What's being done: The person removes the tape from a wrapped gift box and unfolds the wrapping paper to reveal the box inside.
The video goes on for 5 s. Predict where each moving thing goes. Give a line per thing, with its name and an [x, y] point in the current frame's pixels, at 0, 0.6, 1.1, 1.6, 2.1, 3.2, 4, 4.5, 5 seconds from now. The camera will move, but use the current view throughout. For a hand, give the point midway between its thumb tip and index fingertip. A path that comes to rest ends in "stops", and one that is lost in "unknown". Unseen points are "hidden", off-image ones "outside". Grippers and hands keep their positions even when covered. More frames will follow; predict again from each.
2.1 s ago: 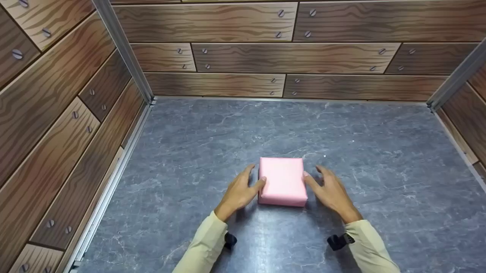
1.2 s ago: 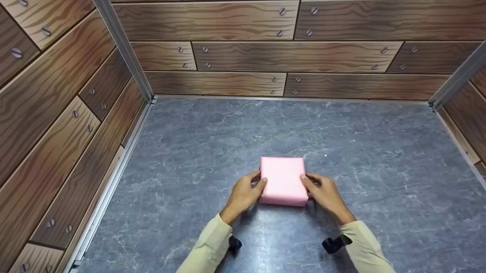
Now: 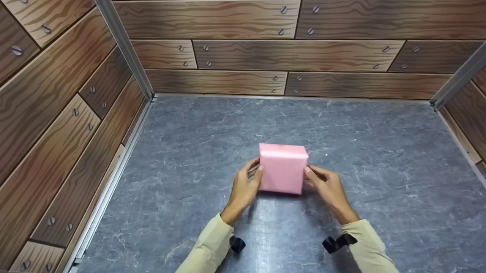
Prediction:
pink paper-wrapped gift box: [283, 168] [283, 169] [282, 177] [280, 179] stops
left hand: [268, 165] [265, 170] [265, 172] [264, 179] [267, 187] [280, 183] [284, 186] stops
right hand: [310, 170] [313, 168] [311, 172] [307, 181] [304, 188] [307, 179] [298, 175] stops

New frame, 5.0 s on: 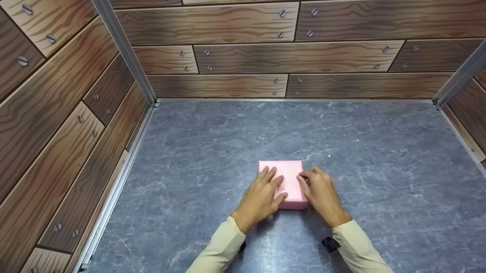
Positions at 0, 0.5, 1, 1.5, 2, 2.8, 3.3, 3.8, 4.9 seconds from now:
right hand: [304, 178] [306, 179] [309, 179] [314, 180] [317, 180] [323, 181] [324, 181] [306, 189] [304, 192]

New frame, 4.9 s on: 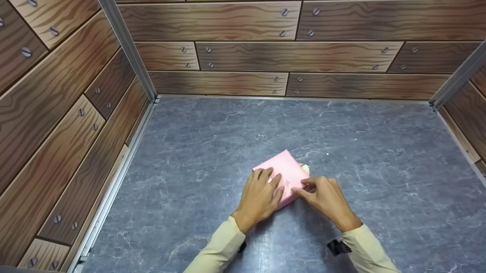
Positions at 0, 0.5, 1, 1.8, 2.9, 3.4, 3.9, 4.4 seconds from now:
right hand: [302, 188] [300, 187] [302, 182] [302, 181] [297, 178] [300, 179] [308, 178] [315, 178]

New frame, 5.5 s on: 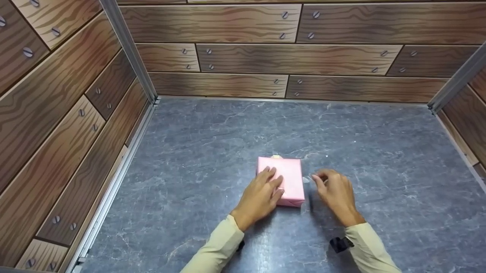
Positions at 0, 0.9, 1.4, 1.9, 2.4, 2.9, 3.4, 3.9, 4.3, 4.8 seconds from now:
right hand: [319, 180] [320, 187] [321, 188] [315, 183] [299, 194] [301, 196] [304, 191] [302, 189] stops

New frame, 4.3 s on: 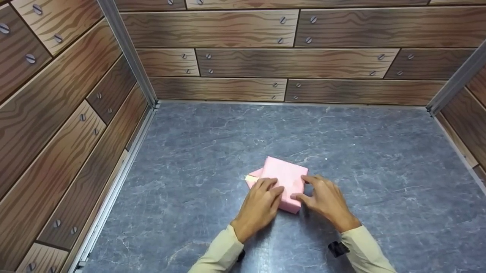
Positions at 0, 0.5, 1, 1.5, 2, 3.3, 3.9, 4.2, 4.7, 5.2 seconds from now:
right hand: [302, 189] [302, 188] [302, 180] [298, 183] [300, 184] [320, 186] [322, 184] [324, 185] [314, 187] [298, 200]

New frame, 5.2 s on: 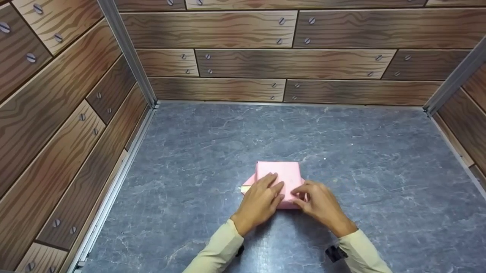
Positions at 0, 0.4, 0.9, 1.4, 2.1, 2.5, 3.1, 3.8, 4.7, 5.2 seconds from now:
pink paper-wrapped gift box: [279, 185] [278, 184] [278, 183] [278, 183] [278, 177] stops
left hand: [289, 191] [287, 191] [287, 191] [285, 189] [282, 186] [279, 182] [261, 179] [262, 186] [259, 200] [255, 210]
right hand: [298, 199] [302, 197] [301, 197] [301, 197] [298, 190] [300, 187] [311, 185] [309, 183] [314, 192] [310, 200]

